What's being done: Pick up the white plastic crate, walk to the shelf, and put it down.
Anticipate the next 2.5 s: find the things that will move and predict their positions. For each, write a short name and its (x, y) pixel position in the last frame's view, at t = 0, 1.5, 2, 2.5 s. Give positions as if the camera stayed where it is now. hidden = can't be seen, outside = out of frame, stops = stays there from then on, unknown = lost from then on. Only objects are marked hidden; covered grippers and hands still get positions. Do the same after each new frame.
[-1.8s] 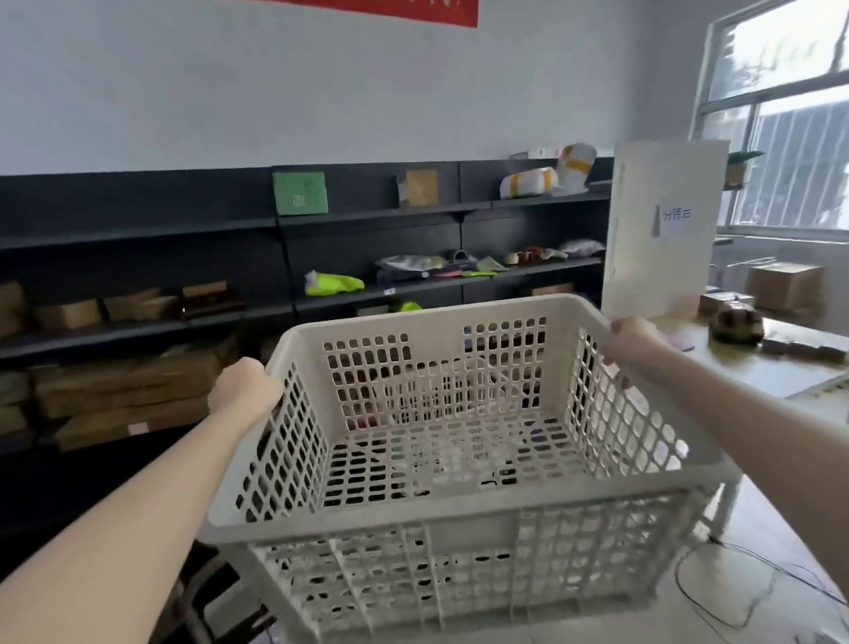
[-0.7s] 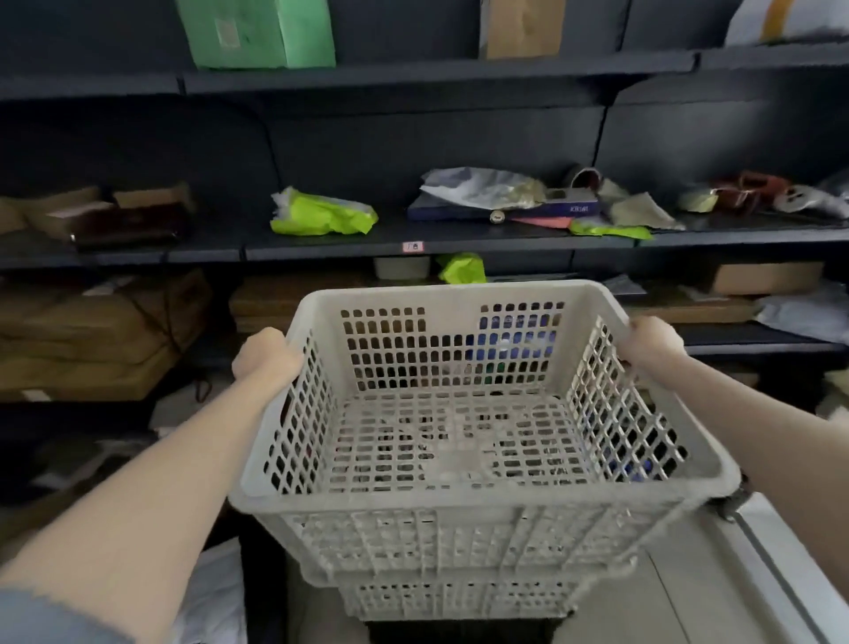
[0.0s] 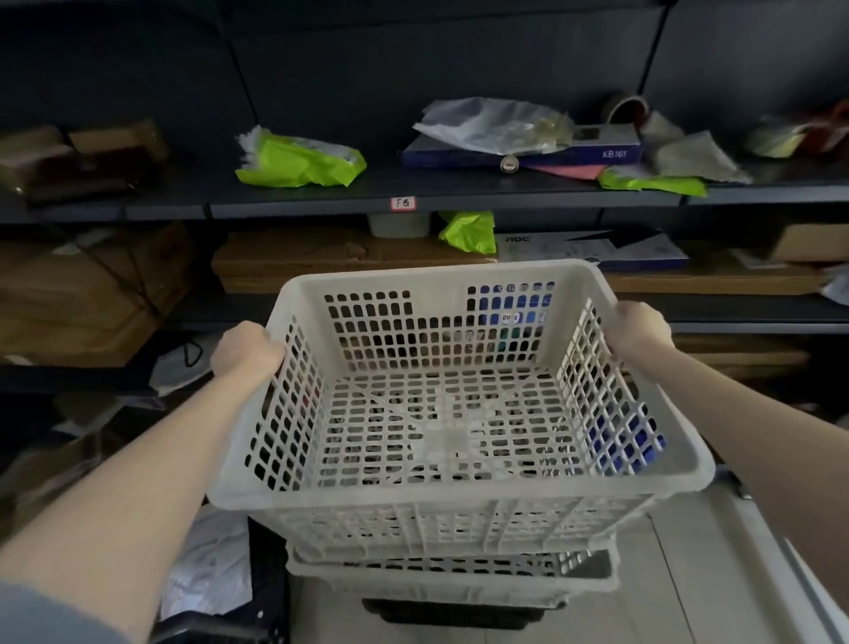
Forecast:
white plastic crate: (451, 414) hidden (443, 435) (443, 435)

